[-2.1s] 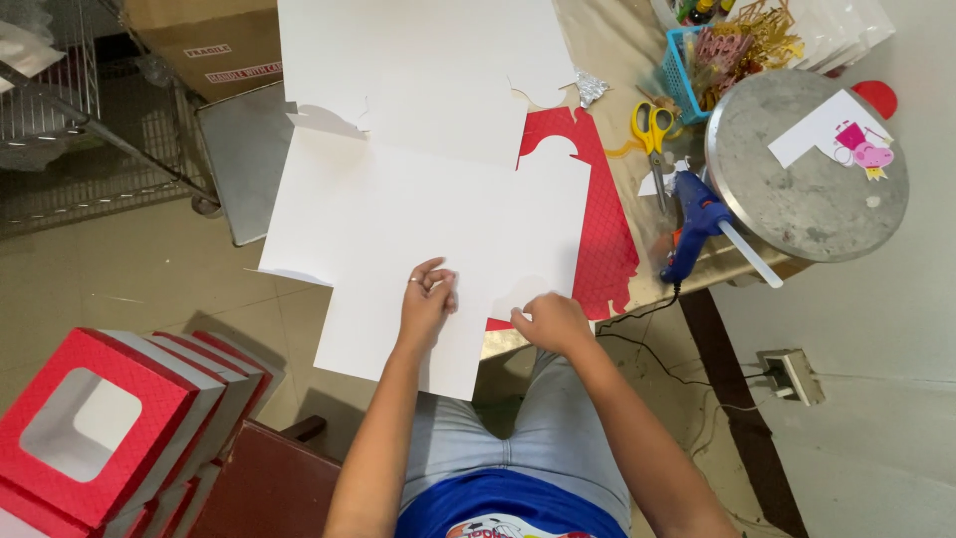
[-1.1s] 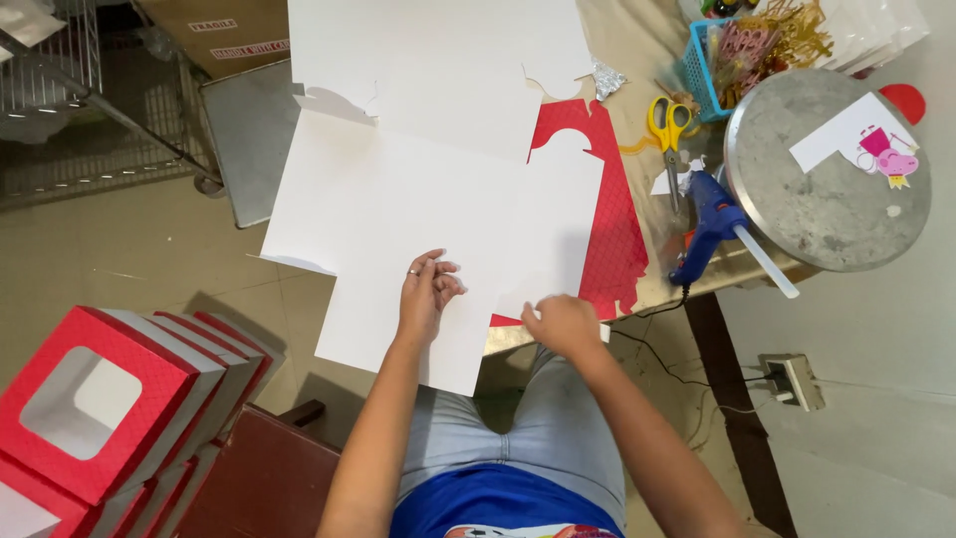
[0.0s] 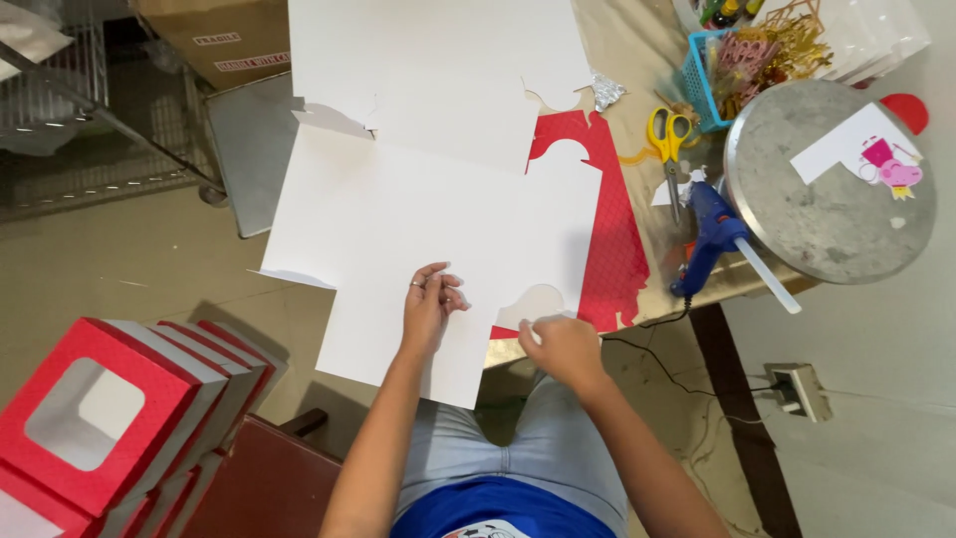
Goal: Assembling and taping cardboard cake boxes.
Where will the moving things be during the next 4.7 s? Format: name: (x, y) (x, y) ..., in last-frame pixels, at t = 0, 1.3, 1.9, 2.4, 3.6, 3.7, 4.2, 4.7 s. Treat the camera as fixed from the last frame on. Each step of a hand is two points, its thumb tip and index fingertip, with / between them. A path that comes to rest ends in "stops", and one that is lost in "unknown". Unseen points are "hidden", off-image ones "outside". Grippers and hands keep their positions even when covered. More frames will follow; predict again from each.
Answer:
roll of white tape: hidden (570, 330) (558, 333) (549, 336) (541, 328) (550, 325) (587, 342) (538, 330)
left hand: (434, 274)/(446, 265) (458, 285)/(458, 272) (450, 279)/(452, 266) stops
right hand: (524, 325)/(538, 336) (503, 298)/(518, 317) (505, 309)/(520, 326) (482, 306)/(498, 326) (473, 302)/(490, 324) (479, 305)/(498, 327) (525, 304)/(538, 327) (477, 294)/(489, 316)

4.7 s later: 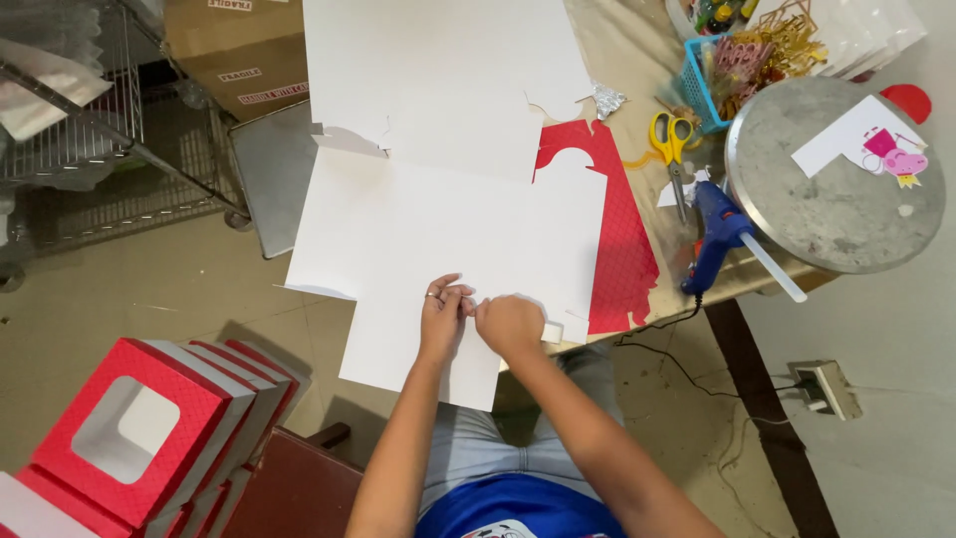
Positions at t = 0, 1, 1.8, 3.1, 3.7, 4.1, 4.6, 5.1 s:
roll of white tape: (548, 332) (626, 372) (630, 423) (589, 425) (587, 418) (574, 421) (572, 431) (571, 412)
left hand: (457, 289)/(460, 276) (557, 359)/(551, 309) (624, 504)/(639, 363) (577, 490)/(588, 362) (597, 491)/(579, 342) (543, 370)/(562, 390) (577, 404)/(552, 422) (552, 366)/(557, 404)
right hand: (486, 300)/(500, 321) (609, 372)/(617, 355) (662, 365)/(661, 403) (590, 490)/(609, 388) (589, 439)/(625, 345) (603, 394)/(594, 367) (586, 396)/(586, 422) (599, 366)/(604, 410)

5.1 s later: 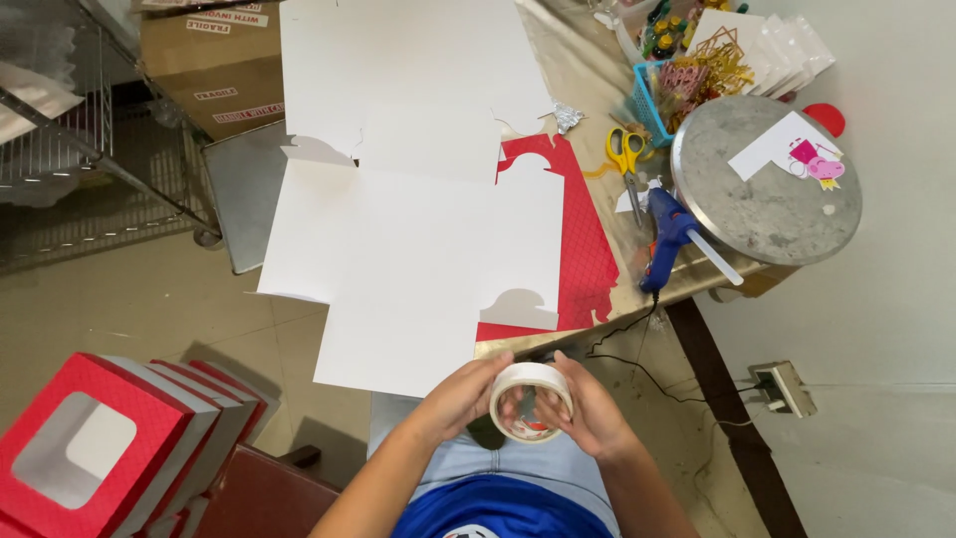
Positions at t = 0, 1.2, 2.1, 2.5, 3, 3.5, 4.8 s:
roll of white tape: (530, 402) (619, 389) (569, 376) (543, 385) (564, 375) (559, 351) (556, 334)
left hand: (513, 358)/(518, 395) (426, 341)/(434, 330) (575, 460)/(540, 328) (551, 426)/(505, 338) (556, 424)/(517, 336) (474, 351)/(488, 319) (464, 343)/(444, 288)
right hand: (557, 358)/(561, 400) (656, 349)/(637, 376) (622, 347)/(584, 353) (603, 399)/(564, 390) (624, 372)/(591, 393) (540, 348)/(552, 344) (545, 339)/(554, 336)

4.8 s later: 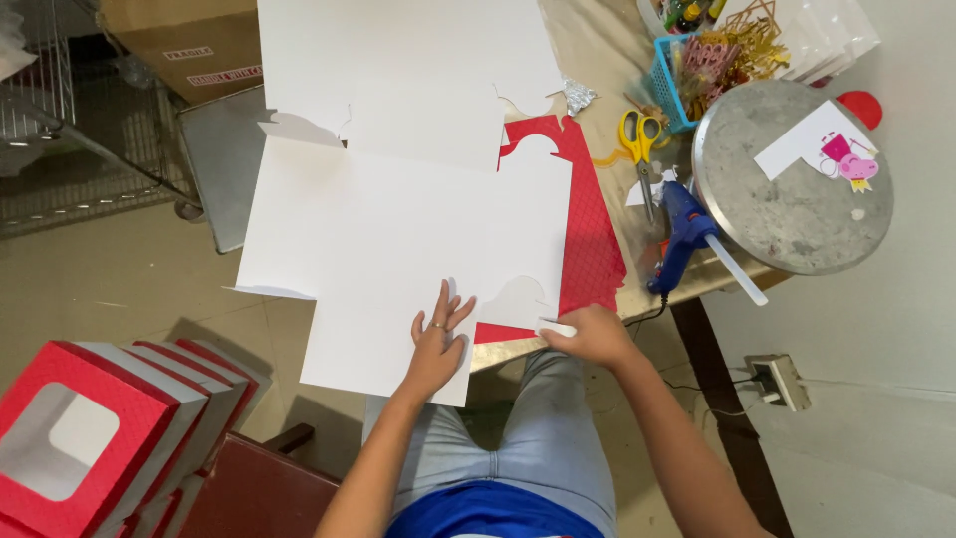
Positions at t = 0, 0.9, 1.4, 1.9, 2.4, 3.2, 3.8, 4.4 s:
roll of white tape: (557, 329) (553, 323) (488, 328) (550, 318) (484, 318) (622, 433) (602, 389) (618, 410)
left hand: (460, 338)/(438, 280) (462, 336)/(442, 283) (463, 337)/(441, 284) (465, 337)/(443, 284) (463, 335)/(438, 284) (504, 358)/(514, 339) (335, 414)/(302, 414) (294, 339)/(270, 316)
right hand: (545, 334)/(554, 330) (540, 330)/(559, 321) (487, 329)/(508, 319) (537, 325)/(551, 322) (473, 323)/(485, 322) (620, 412)/(615, 423) (604, 375)/(595, 389) (621, 393)/(611, 405)

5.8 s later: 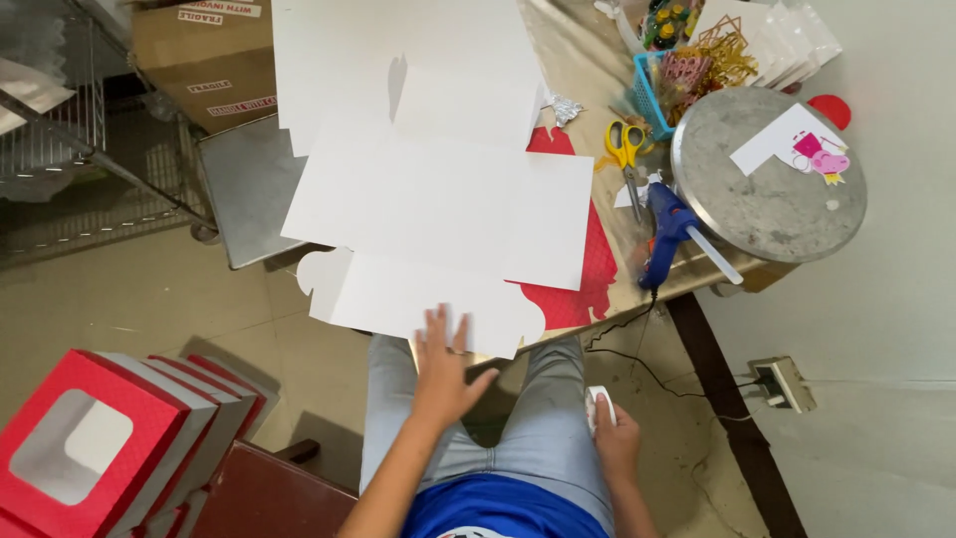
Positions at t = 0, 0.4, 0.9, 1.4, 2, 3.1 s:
white die-cut cardboard box blank: (439, 202) (437, 200) (438, 223) (438, 226) (435, 223) (428, 226)
roll of white tape: (599, 408) (568, 401) (560, 401) (560, 402) (556, 408) (517, 340)
left hand: (493, 368)/(454, 311) (527, 354)/(513, 308) (466, 389)/(468, 348) (480, 369)/(485, 333) (424, 327)/(405, 298) (496, 322)/(496, 289)
right hand: (600, 396)/(588, 415) (563, 396)/(561, 412) (552, 397)/(556, 418) (553, 398)/(555, 413) (557, 390)/(556, 415) (513, 336)/(503, 339)

